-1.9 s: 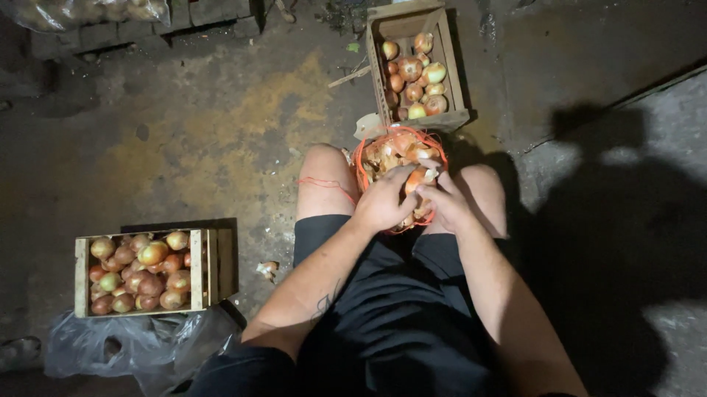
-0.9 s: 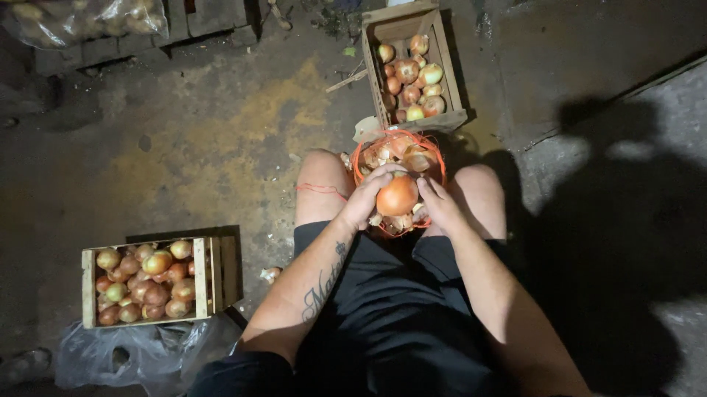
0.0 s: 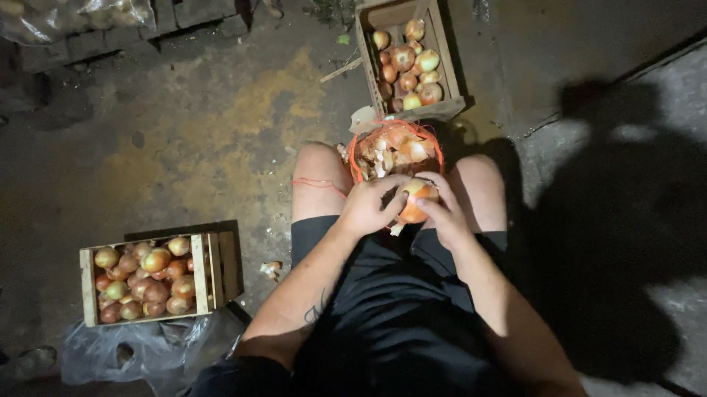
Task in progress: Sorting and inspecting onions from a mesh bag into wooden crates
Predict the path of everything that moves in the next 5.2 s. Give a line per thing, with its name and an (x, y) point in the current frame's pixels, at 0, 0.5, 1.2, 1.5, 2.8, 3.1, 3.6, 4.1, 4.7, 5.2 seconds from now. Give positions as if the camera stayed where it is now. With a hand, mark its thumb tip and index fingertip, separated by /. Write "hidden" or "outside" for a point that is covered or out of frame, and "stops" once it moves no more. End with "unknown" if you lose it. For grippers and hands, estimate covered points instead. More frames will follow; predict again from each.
left hand: (410, 194)/(413, 181) (402, 192)/(410, 182) (395, 181)/(390, 183) (386, 172)/(386, 175) (402, 193)/(409, 181) (399, 187)/(405, 181) (402, 191)/(402, 188) (382, 180)/(379, 175) (416, 204)/(410, 162) (405, 196)/(411, 167)
right hand: (415, 202)/(421, 173) (407, 207)/(414, 176) (414, 199)/(419, 173) (429, 185)/(429, 168) (409, 200)/(418, 173) (410, 200)/(417, 174) (417, 192)/(425, 173) (438, 180)/(430, 172) (428, 173)/(406, 188) (426, 181)/(423, 179)

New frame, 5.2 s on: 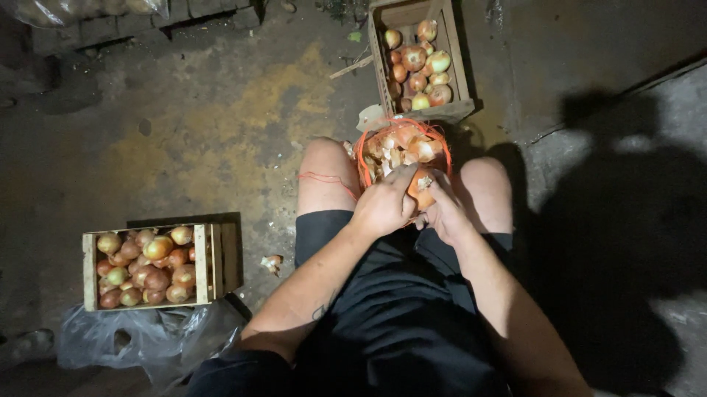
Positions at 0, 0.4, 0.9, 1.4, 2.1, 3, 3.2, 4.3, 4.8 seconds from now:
large copper onion: (422, 187) (424, 184) (429, 182) (439, 181) (436, 185) (406, 193) (412, 200) (423, 187) (419, 189)
left hand: (410, 194)/(418, 166) (400, 190)/(416, 167) (411, 188)/(407, 188) (394, 177)/(393, 171) (399, 172)/(398, 180) (392, 168)/(403, 170) (398, 175)/(406, 182) (412, 197)/(405, 194) (390, 183)/(384, 178)
right hand: (432, 180)/(428, 178) (442, 178)/(422, 183) (434, 182)/(440, 160) (455, 180)/(436, 177) (456, 175)/(430, 179) (424, 187)/(413, 193) (427, 189)/(403, 190) (425, 174)/(437, 174) (428, 176)/(446, 178)

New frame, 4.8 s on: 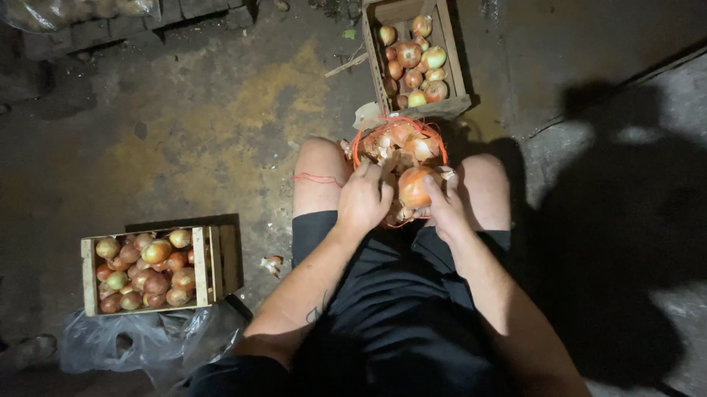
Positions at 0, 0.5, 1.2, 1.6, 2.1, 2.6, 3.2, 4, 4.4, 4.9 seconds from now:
large copper onion: (416, 187) (420, 186) (461, 107) (405, 80) stops
golden yellow onion: hidden hidden hidden hidden hidden (410, 171) (407, 190) (417, 182) (416, 184) (410, 187)
left hand: (386, 182)/(380, 178) (399, 186)/(394, 186) (398, 221)/(394, 221) (411, 163)/(407, 136) (407, 166)/(406, 143) (397, 154)/(395, 159) (406, 181)/(405, 167) (400, 170)/(393, 162) (393, 169)/(395, 172) (398, 168)/(396, 169)
right hand: (425, 175)/(443, 176) (425, 173)/(442, 168) (490, 103)/(484, 106) (433, 152)/(444, 135) (432, 148)/(449, 131) (395, 179)/(404, 153) (413, 166)/(408, 168) (411, 168)/(414, 157) (415, 167)/(417, 157) (401, 197)/(414, 162)

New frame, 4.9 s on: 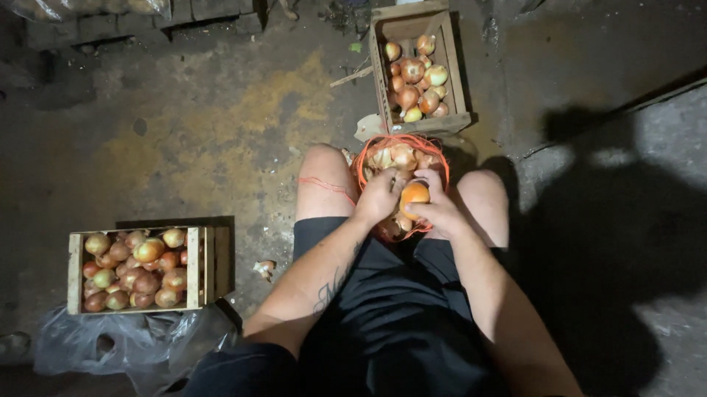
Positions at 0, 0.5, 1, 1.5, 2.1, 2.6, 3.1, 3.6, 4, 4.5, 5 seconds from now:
golden yellow onion: (414, 198) (425, 197) (448, 169) (449, 141) (449, 109) stops
small orange onion: hidden hidden hidden hidden (418, 174) (403, 179) (402, 185) (399, 186) (399, 179) (399, 189) (399, 190)
left hand: (405, 179)/(403, 180) (422, 215)/(433, 174) (391, 171)/(393, 177) (407, 189)/(407, 179) (409, 189)/(413, 164) (412, 190)/(403, 161) (400, 163)/(398, 168) (395, 160)/(398, 165) (393, 159)/(395, 162) (404, 166)/(407, 167) (398, 172)/(405, 175)
right hand: (408, 208)/(422, 174) (432, 170)/(428, 179) (470, 150)/(452, 152) (426, 167)/(434, 155) (405, 182)/(418, 160) (415, 196)/(419, 191) (398, 194)/(398, 166) (413, 191)/(407, 178) (410, 192)/(413, 186) (397, 199)/(400, 174) (404, 192)/(406, 189)

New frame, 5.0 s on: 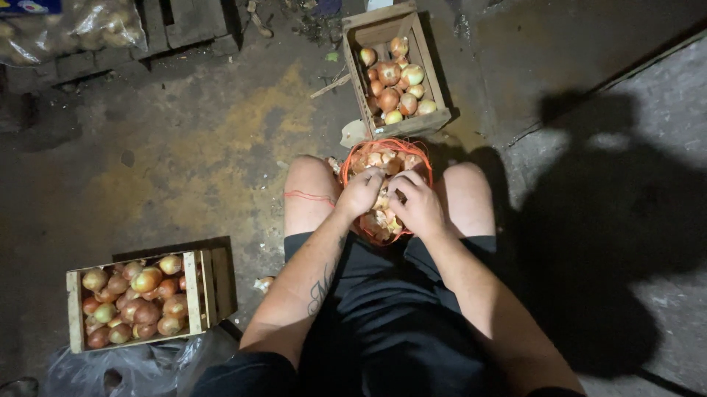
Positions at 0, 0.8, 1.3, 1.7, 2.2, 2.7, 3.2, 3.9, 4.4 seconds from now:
small orange onion: (383, 192) (381, 194) (386, 191) (375, 195) (419, 78) (400, 66) (382, 53) stops
small golden onion: hidden hidden hidden hidden hidden hidden (387, 193) (378, 200) (419, 163)
left hand: (382, 174)/(389, 176) (380, 170)/(386, 177) (381, 171)/(388, 178) (378, 176)/(385, 174) (377, 183)/(387, 176) (403, 194)/(399, 181) (397, 168)/(390, 189) (386, 190)/(386, 189) (377, 171)/(379, 161)
right hand: (388, 194)/(389, 190) (386, 193)/(386, 183) (404, 181)/(404, 180) (400, 181)/(401, 168) (410, 141)/(400, 143) (388, 168)/(393, 167) (383, 208)/(381, 172) (393, 208)/(403, 190) (435, 145)/(415, 159)

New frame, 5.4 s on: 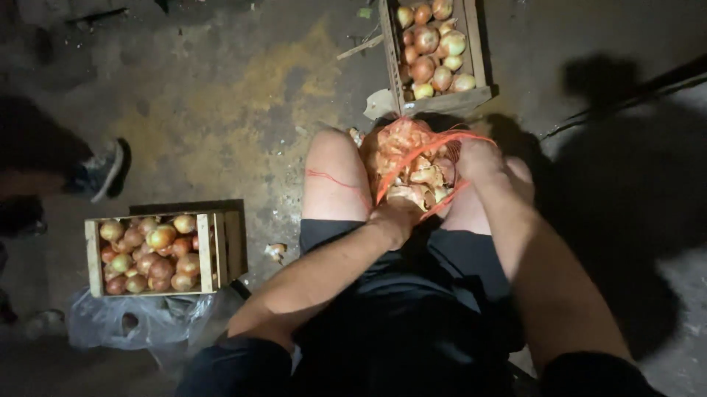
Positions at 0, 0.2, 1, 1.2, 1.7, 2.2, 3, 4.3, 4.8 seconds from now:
small pale onion: hidden hidden (421, 184) (412, 181) (449, 172) hidden hidden hidden hidden
left hand: (408, 221)/(412, 219) (396, 193)/(394, 196) (432, 213)/(420, 175) (427, 201)/(417, 180) (426, 172)/(417, 181) (397, 204)/(393, 203) (442, 194)/(432, 192) (431, 187)/(430, 160) (422, 167)/(426, 164)
right hand: (461, 154)/(463, 146) (432, 176)/(439, 168) (420, 164)/(422, 174) (408, 167)/(422, 174) (454, 128)/(452, 147) (425, 181)/(428, 177) (432, 162)/(435, 173) (425, 165)/(426, 167) (432, 165)/(432, 160)

